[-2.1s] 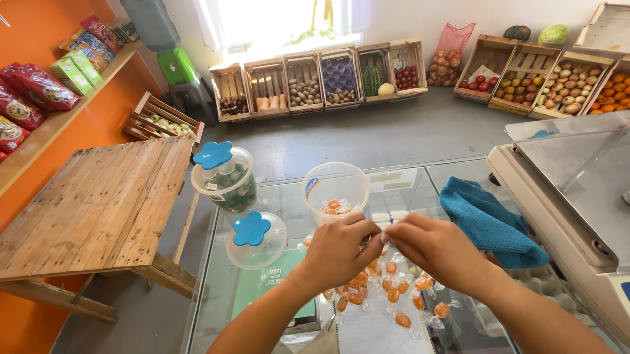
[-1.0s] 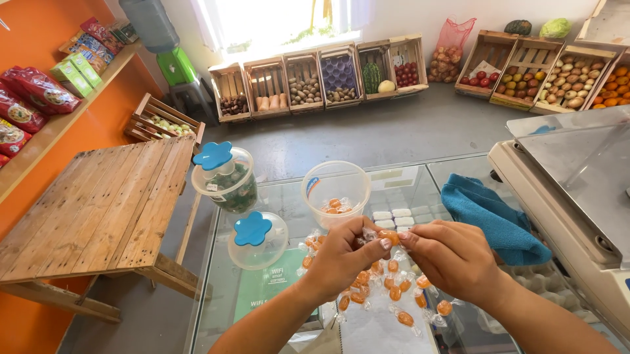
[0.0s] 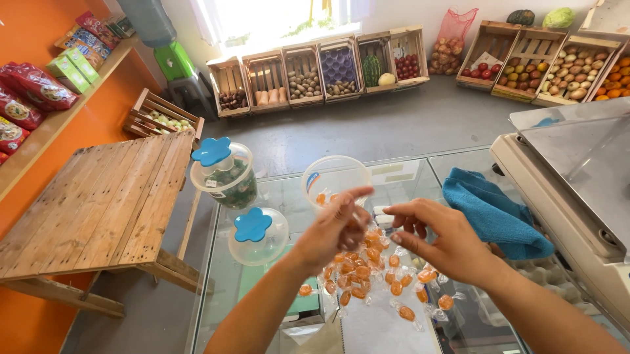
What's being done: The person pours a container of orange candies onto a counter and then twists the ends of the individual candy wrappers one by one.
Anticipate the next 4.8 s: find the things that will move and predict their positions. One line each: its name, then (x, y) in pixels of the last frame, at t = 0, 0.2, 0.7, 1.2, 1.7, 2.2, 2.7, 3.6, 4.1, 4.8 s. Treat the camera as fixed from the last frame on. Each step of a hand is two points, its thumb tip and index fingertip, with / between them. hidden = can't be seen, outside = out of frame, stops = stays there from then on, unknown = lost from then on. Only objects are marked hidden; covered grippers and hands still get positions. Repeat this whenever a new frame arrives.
orange wrapped candy: hidden (377, 243) (392, 236) (391, 238) (389, 238) (382, 229) (388, 237) hidden hidden hidden
orange wrapped candy: (394, 261) (394, 261) (394, 261) (394, 261) (394, 261) (394, 261) (394, 261) (394, 261) (394, 261) (399, 240)
left hand: (351, 193)/(374, 191) (356, 216)/(390, 200) (384, 233)/(398, 212) (366, 223)/(387, 238) (397, 245)/(385, 236) (371, 222)/(379, 226) (381, 229)/(382, 233) (333, 179)/(336, 159) (331, 225)/(340, 190) (395, 243)/(380, 228)
right hand: (395, 236)/(387, 211) (383, 258)/(383, 227) (404, 239)/(400, 228) (402, 238)/(400, 249) (400, 250)/(399, 247) (409, 220)/(378, 250) (396, 235)/(394, 255) (412, 228)/(408, 230) (419, 257)/(408, 247) (408, 243)/(395, 236)

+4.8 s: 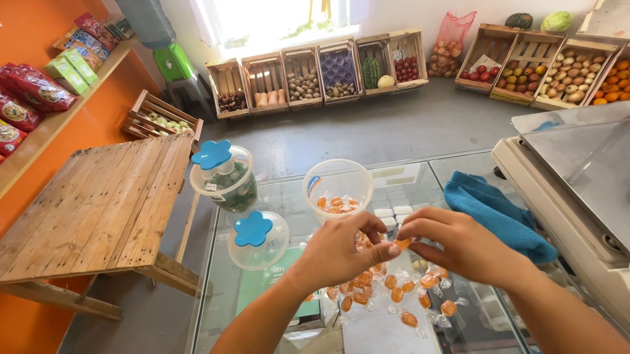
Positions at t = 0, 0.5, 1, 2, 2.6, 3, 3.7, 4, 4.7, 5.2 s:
orange wrapped candy: (402, 243) (390, 242) (419, 286) (400, 244) (392, 259) (322, 195) hidden hidden hidden hidden
orange wrapped candy: hidden hidden (422, 310) hidden hidden hidden (362, 224) (383, 235) (393, 240) (401, 260)
left hand: (399, 247)/(383, 231) (400, 245)/(382, 240) (414, 298)/(432, 320) (404, 254)/(391, 244) (385, 242)/(386, 249) (318, 197)/(317, 189) (361, 248)/(378, 195) (402, 250)/(387, 202) (403, 250)/(399, 232) (403, 240)/(395, 279)
right hand: (410, 246)/(397, 239) (408, 245)/(402, 241) (417, 288)/(421, 278) (419, 251)/(404, 244) (400, 261)/(392, 268) (426, 217)/(407, 201) (392, 259)/(390, 236) (395, 247)/(397, 239) (406, 236)/(401, 235) (415, 248)/(409, 247)

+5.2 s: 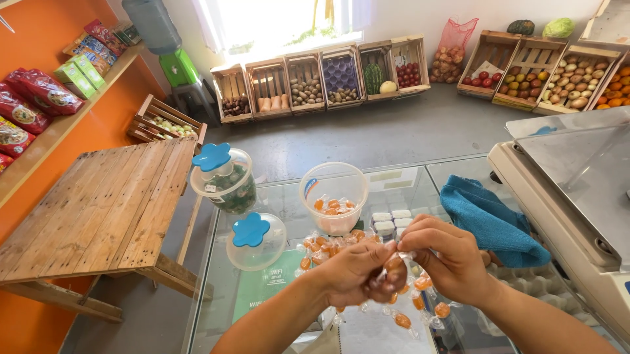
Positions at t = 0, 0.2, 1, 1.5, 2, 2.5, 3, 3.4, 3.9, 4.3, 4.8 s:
orange wrapped candy: (393, 262) (401, 262) (387, 239) (384, 237) (339, 179) (331, 193) stops
orange wrapped candy: (421, 283) (421, 283) (421, 283) (421, 283) (421, 283) (421, 283) (414, 273) (392, 239) (390, 235) (383, 234) (398, 243)
left hand: (395, 242)/(387, 280) (396, 252)/(405, 272) (387, 241)/(384, 237) (374, 243)/(382, 250) (345, 197)/(346, 191) (330, 191)/(328, 180) (353, 224)/(350, 203) (388, 246)/(382, 226) (389, 230)/(387, 233) (377, 220)/(383, 231) (384, 236)/(390, 249)
right hand: (406, 250)/(401, 249) (403, 244)/(395, 241) (405, 236)/(401, 236) (397, 230)/(400, 241) (421, 207)/(411, 191) (428, 233)/(418, 221) (427, 265)/(426, 266) (405, 240)/(402, 239) (406, 233)/(401, 233) (396, 245)/(396, 244) (421, 241)/(397, 249)

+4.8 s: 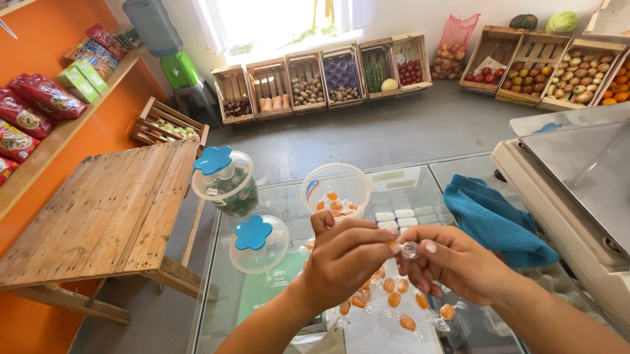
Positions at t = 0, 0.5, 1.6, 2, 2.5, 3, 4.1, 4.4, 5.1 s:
orange wrapped candy: (429, 277) (429, 277) (429, 277) (418, 269) (394, 247) (388, 243) (393, 261) (387, 257) (336, 189)
left hand: (384, 239)/(390, 253) (391, 258)/(389, 254) (343, 208)/(338, 200) (358, 223)/(355, 214) (403, 255)/(394, 244) (392, 238)/(389, 242) (387, 252)/(392, 261) (391, 258)/(387, 250) (337, 193)/(338, 181)
right hand: (422, 244)/(399, 252) (399, 262)/(402, 254) (450, 266)/(431, 250) (426, 266)/(424, 260) (407, 252)/(405, 243) (403, 247)/(400, 236) (408, 238)/(397, 288) (399, 250)/(402, 268) (409, 228)/(404, 219)

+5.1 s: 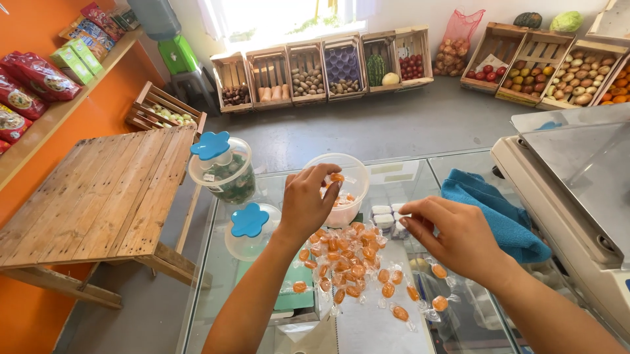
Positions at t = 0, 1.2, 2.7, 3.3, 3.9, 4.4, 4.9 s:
orange wrapped candy: hidden (375, 237) (389, 244) (400, 234) hidden hidden hidden
left hand: (336, 183)/(338, 171) (370, 228)/(368, 206) (386, 243)/(386, 238) (396, 232)/(404, 236) (328, 186)/(329, 175) (338, 196)/(340, 185) (356, 215)/(356, 199)
right hand: (407, 219)/(402, 210) (387, 238)/(390, 235) (414, 255)/(422, 228) (411, 223)/(407, 238) (394, 233)/(388, 217) (385, 243)/(376, 230) (394, 229)/(389, 226)

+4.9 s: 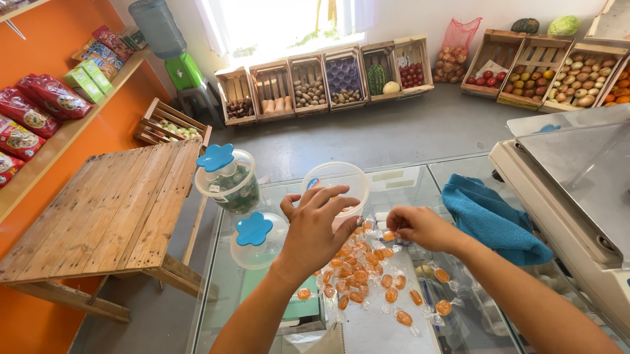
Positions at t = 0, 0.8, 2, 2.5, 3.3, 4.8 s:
orange wrapped candy: (389, 236) (390, 248) (394, 251) (382, 253) (384, 249) hidden
left hand: (357, 219)/(356, 204) (400, 256)/(389, 242) (395, 259)/(380, 247) (386, 265)/(370, 229) (374, 236)/(373, 258) (338, 203)/(339, 195)
right hand: (396, 234)/(392, 231) (407, 249)/(402, 242) (404, 263)/(404, 264) (399, 264)/(396, 251) (394, 248)/(388, 266) (389, 237)/(373, 219)

